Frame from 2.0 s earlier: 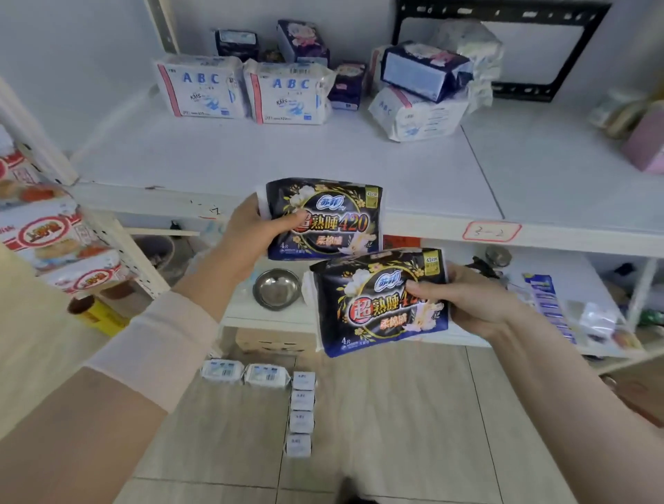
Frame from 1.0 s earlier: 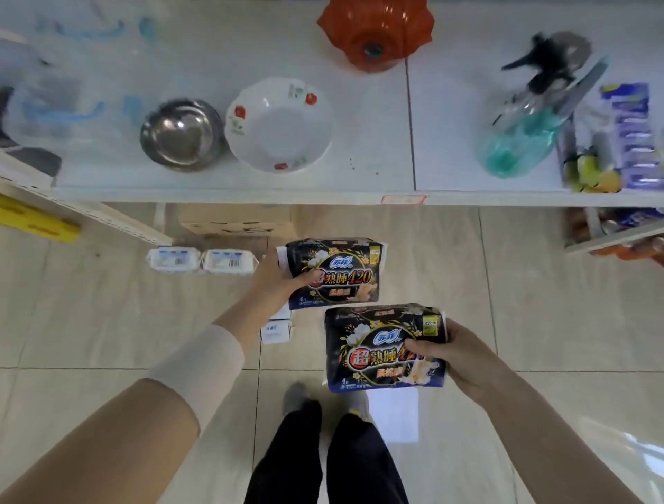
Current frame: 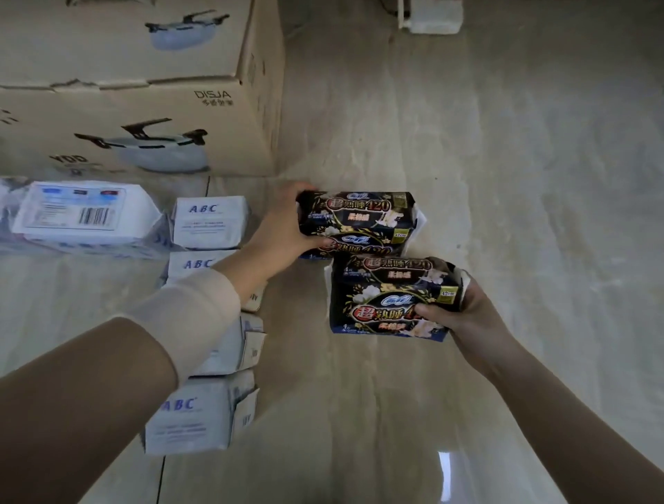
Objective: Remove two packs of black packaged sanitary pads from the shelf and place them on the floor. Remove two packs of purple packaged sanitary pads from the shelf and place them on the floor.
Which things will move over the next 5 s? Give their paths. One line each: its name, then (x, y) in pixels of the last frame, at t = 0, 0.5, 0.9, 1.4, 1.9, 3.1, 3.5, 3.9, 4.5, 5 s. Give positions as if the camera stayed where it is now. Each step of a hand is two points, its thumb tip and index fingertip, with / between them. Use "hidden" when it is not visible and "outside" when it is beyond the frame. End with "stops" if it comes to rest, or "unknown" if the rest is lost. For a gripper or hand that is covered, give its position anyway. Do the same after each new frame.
black sanitary pad pack: (358, 222) (354, 228) (347, 225) (322, 219) (319, 223) hidden hidden hidden hidden hidden
black sanitary pad pack: (394, 298) (384, 309) (368, 298) (320, 282) (313, 279) hidden hidden hidden hidden hidden
left hand: (330, 240)/(314, 193) (333, 248)/(334, 180) (327, 235)/(340, 194) (297, 230)/(313, 194) (293, 238)/(312, 197) unknown
right hand: (413, 316)/(418, 273) (404, 340)/(426, 267) (404, 316)/(405, 277) (358, 300)/(359, 259) (348, 299)/(348, 263) unknown

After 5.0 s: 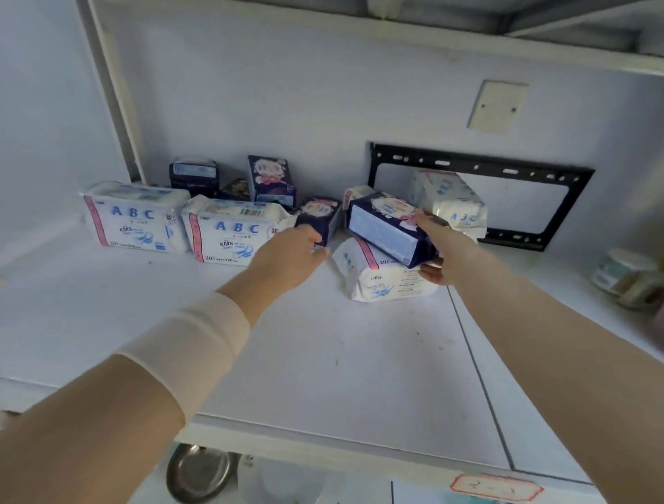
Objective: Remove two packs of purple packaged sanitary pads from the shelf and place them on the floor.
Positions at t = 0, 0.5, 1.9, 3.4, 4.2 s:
purple sanitary pad pack: (392, 229) (395, 232) (357, 189) outside outside
purple sanitary pad pack: (272, 181) (272, 175) (289, 161) (292, 456) outside
left hand: (326, 245)/(318, 234) (287, 188)/(261, 184) (284, 156)/(267, 164) outside/(282, 479) outside
right hand: (409, 211)/(422, 237) (409, 226)/(423, 233) (372, 183)/(381, 197) (504, 502)/outside outside

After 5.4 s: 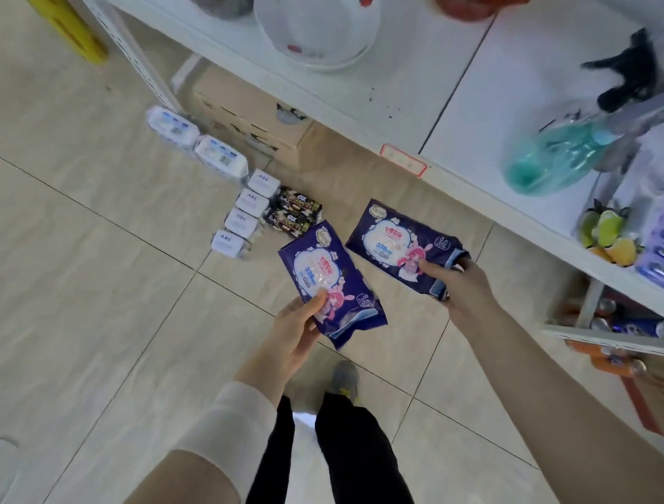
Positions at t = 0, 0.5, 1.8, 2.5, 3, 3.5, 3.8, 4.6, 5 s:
purple sanitary pad pack: (405, 247) (360, 247) (341, 231) stops
purple sanitary pad pack: (332, 283) (332, 271) (335, 267) (337, 265) (335, 260) (331, 252) stops
left hand: (327, 297)/(332, 291) (332, 276)/(332, 274) (335, 271)/(335, 268) (327, 263)/(332, 262) (318, 258)/(322, 259) (313, 258)/(312, 255) (314, 255)/(314, 254) (315, 236)/(309, 231) (254, 121)/(249, 97)
right hand: (416, 259)/(428, 250) (364, 257)/(378, 241) (353, 267)/(355, 261) (353, 266)/(353, 259) (347, 265)/(350, 255) (339, 266)/(343, 254) (339, 266)/(343, 254) (344, 244)/(357, 231) (339, 159)/(378, 118)

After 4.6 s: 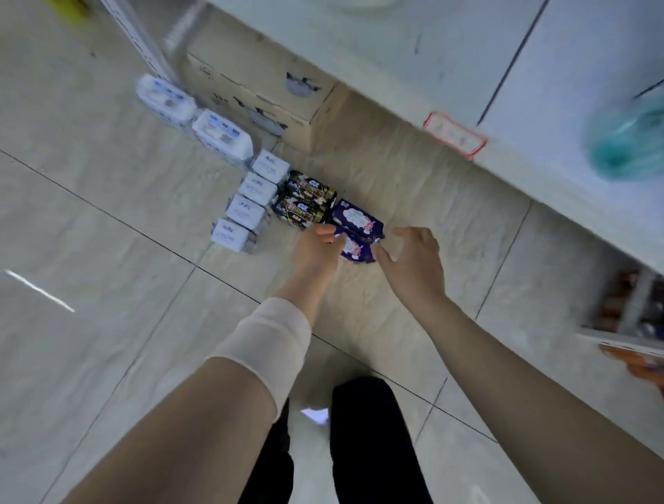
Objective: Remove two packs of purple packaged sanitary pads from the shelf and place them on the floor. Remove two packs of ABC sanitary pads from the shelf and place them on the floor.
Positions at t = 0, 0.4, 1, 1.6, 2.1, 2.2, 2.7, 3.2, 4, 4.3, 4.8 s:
left hand: (341, 231)/(332, 225) outside unknown
right hand: (377, 241)/(391, 225) (512, 87)/(555, 19) unknown

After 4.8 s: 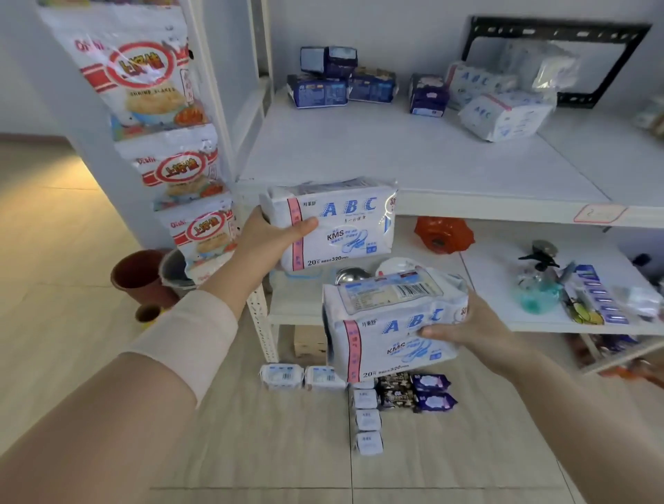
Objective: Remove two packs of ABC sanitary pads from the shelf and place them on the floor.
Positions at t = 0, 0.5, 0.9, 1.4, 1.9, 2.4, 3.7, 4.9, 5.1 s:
white ABC sanitary pad pack: (332, 223) (306, 325) (290, 371) (270, 385) (274, 404) (278, 403) (281, 397) stops
white ABC sanitary pad pack: (396, 323) (353, 411) (342, 419) (327, 410) (326, 405) (324, 403) (328, 400) (342, 395) (342, 395)
left hand: (317, 220)/(298, 208) (290, 325)/(279, 312) (278, 372)/(272, 359) (264, 391)/(260, 376) (270, 412)/(267, 393) (274, 412)/(272, 394) (271, 411)/(267, 398) (335, 379)/(328, 349) (374, 370)/(366, 337)
right hand: (417, 341)/(418, 284) (373, 429)/(376, 380) (349, 429)/(360, 395) (331, 417)/(339, 395) (326, 413)/(336, 393) (324, 414)/(340, 392) (335, 411)/(340, 391) (373, 384)/(380, 359) (418, 367)/(418, 340)

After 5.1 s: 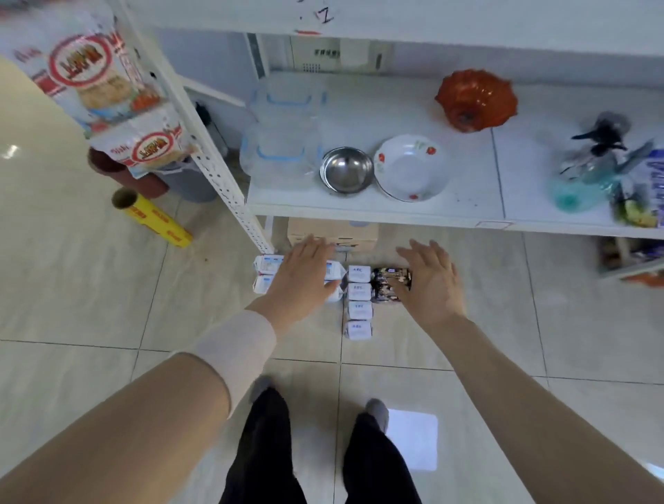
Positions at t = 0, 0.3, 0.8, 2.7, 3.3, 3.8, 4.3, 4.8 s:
white ABC sanitary pad pack: hidden outside outside outside outside outside outside (327, 210)
white ABC sanitary pad pack: hidden hidden outside outside outside outside outside (465, 19)
left hand: (339, 274)/(334, 235) (429, 186)/(427, 128) outside outside outside outside outside (283, 184)/(284, 173)
right hand: (393, 273)/(400, 241) (473, 220)/(484, 178) outside outside outside outside outside (577, 45)/(485, 46)

